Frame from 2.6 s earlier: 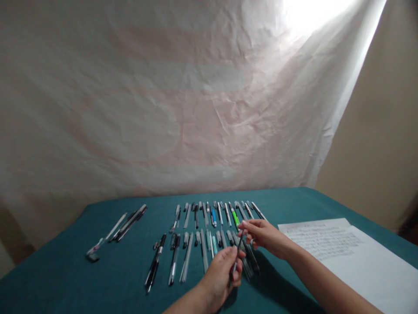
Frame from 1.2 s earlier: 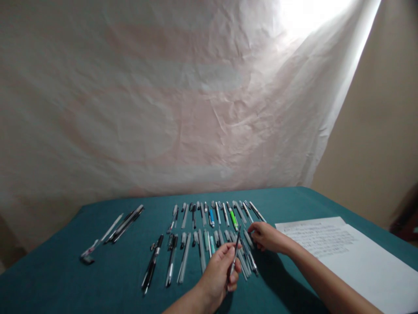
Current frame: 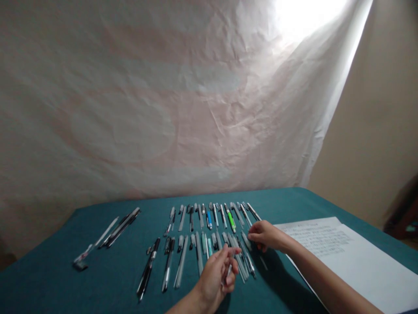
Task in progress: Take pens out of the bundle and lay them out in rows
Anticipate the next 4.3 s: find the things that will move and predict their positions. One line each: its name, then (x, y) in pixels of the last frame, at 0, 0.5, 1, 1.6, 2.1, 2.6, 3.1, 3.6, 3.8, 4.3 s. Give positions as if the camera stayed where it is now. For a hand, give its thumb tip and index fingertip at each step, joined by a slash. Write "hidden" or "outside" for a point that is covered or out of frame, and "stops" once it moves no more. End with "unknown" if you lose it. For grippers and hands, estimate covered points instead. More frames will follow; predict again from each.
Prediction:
clear pen barrel: (229, 269) (228, 266) (232, 267) (268, 263) (264, 261) stops
pen with black grip: (118, 229) (118, 229) (118, 229) (118, 229) (118, 229) (121, 229) (123, 229) (186, 212) (226, 239) (227, 264)
thin ink refill: (259, 253) (260, 262) (260, 262) hidden hidden hidden hidden hidden hidden hidden
black pen cap: hidden hidden hidden hidden hidden hidden (136, 219) (192, 200) (230, 227) (232, 233)
left hand: (226, 244)/(240, 251) (224, 243)/(229, 245) (228, 244)/(231, 245) (225, 248)/(233, 248) (203, 219)/(208, 217) (134, 225)/(135, 221) (131, 230)/(130, 228) (187, 216)/(190, 215) (228, 239)/(230, 240) (236, 242)/(239, 243)
right hand: (248, 237)/(249, 239) (244, 234)/(246, 239) (229, 251)/(230, 256) (262, 250)/(258, 249) (260, 249)/(255, 243) (254, 245)/(255, 245) (250, 242)/(253, 246) (243, 222)/(243, 229) (239, 221)/(232, 226) (230, 234)/(224, 240)

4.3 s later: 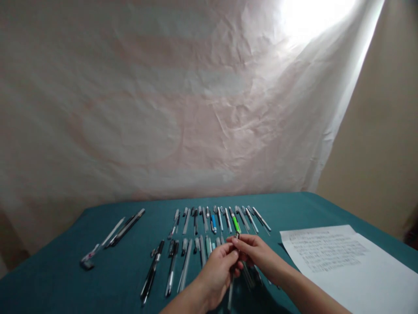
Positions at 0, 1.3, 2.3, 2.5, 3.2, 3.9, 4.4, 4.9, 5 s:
pen with black grip: (233, 272) (228, 284) (230, 275) (230, 272) (232, 272) (235, 264) stops
black pen cap: (237, 238) (246, 236) (260, 238) (259, 238) hidden hidden hidden hidden hidden
left hand: (242, 248)/(245, 249) (232, 244)/(238, 253) (231, 246)/(234, 242) (230, 245)/(234, 240) (241, 251)/(242, 250) (239, 248)/(246, 259) stops
right hand: (235, 239)/(229, 245) (246, 225)/(242, 232) (258, 238)/(257, 236) (258, 236)/(258, 234) (239, 234)/(241, 243) (243, 229)/(238, 233) stops

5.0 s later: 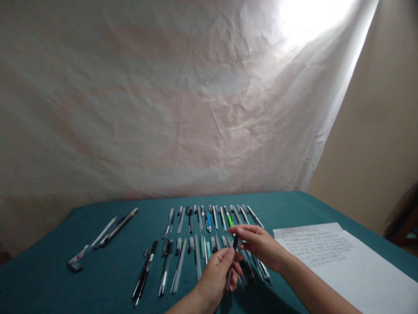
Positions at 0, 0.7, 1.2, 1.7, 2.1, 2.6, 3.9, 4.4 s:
pen with black grip: (231, 263) (235, 265) (232, 266) (233, 265) (233, 266) (239, 267) (233, 262) (267, 237)
thin ink refill: hidden hidden hidden hidden (238, 237) (254, 225) (276, 264) (278, 268)
left hand: (232, 247)/(241, 258) (237, 250)/(244, 261) (235, 250)/(243, 260) (235, 250)/(243, 260) (235, 250)/(242, 259) (242, 256)/(249, 266) (235, 247)/(241, 257) (238, 252)/(244, 257)
right hand: (240, 230)/(233, 231) (248, 222)/(243, 223) (263, 245)/(259, 242) (261, 243)/(262, 242) (240, 236)/(238, 244) (261, 210)/(254, 211) (245, 237)/(244, 246) (258, 222)/(257, 228)

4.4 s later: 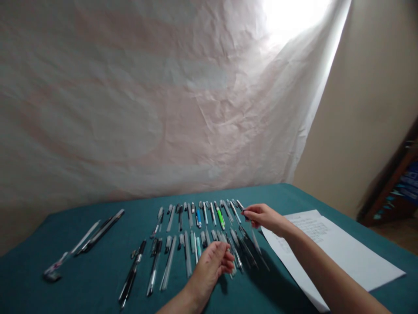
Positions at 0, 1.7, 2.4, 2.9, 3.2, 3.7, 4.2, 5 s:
pen with black grip: (251, 229) (257, 248) stops
frosted translucent pen: (107, 228) (105, 229) (109, 227) (118, 215) (197, 209) (215, 260) (210, 251) (215, 247)
translucent pen cap: (120, 213) (115, 219) (121, 215) (130, 202) (208, 195) (222, 232) (215, 227) (217, 232)
left hand: (223, 245)/(230, 249) (105, 234)/(104, 231) (110, 231)/(106, 229) (120, 218)/(116, 222) (194, 218)/(196, 218) (223, 239)/(229, 247) (216, 234)/(222, 244) (219, 239)/(222, 248)
right hand: (244, 214)/(243, 220) (257, 229)/(260, 234) (261, 223)/(258, 223) (255, 217)/(253, 217) (228, 215)/(222, 214) (220, 228)/(222, 236) (219, 227)/(216, 236) (218, 230)/(216, 240)

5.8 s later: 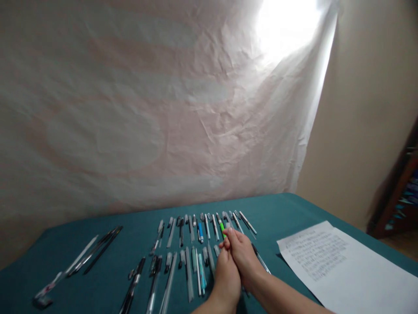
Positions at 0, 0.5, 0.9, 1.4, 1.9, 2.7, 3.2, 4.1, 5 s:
frosted translucent pen: (227, 247) (223, 255) (220, 261) (219, 268) (220, 270) (210, 255) (211, 246) stops
translucent pen cap: (228, 228) (237, 212) (256, 235) (258, 243) (259, 243) (256, 246) stops
right hand: (228, 228)/(224, 234) (237, 210)/(233, 216) (257, 236)/(263, 245) (261, 244)/(264, 248) (262, 245)/(260, 245) (224, 270)/(223, 291) (232, 254)/(232, 272) (235, 257)/(233, 262) (235, 252)/(234, 266)

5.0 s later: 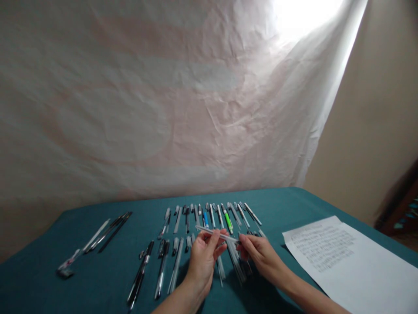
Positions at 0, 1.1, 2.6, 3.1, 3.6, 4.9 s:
frosted translucent pen: (217, 234) (216, 235) (207, 234) (216, 237) (213, 236) (221, 240)
left hand: (219, 232)/(217, 233) (217, 232)/(215, 233) (210, 231)/(211, 232) (217, 233)/(216, 234) (216, 234)/(215, 235) (225, 238)/(224, 238)
right hand: (241, 239)/(240, 253) (238, 244)/(233, 248) (272, 240)/(271, 239) (248, 244)/(247, 244) (293, 255)/(288, 259) (282, 256)/(279, 251)

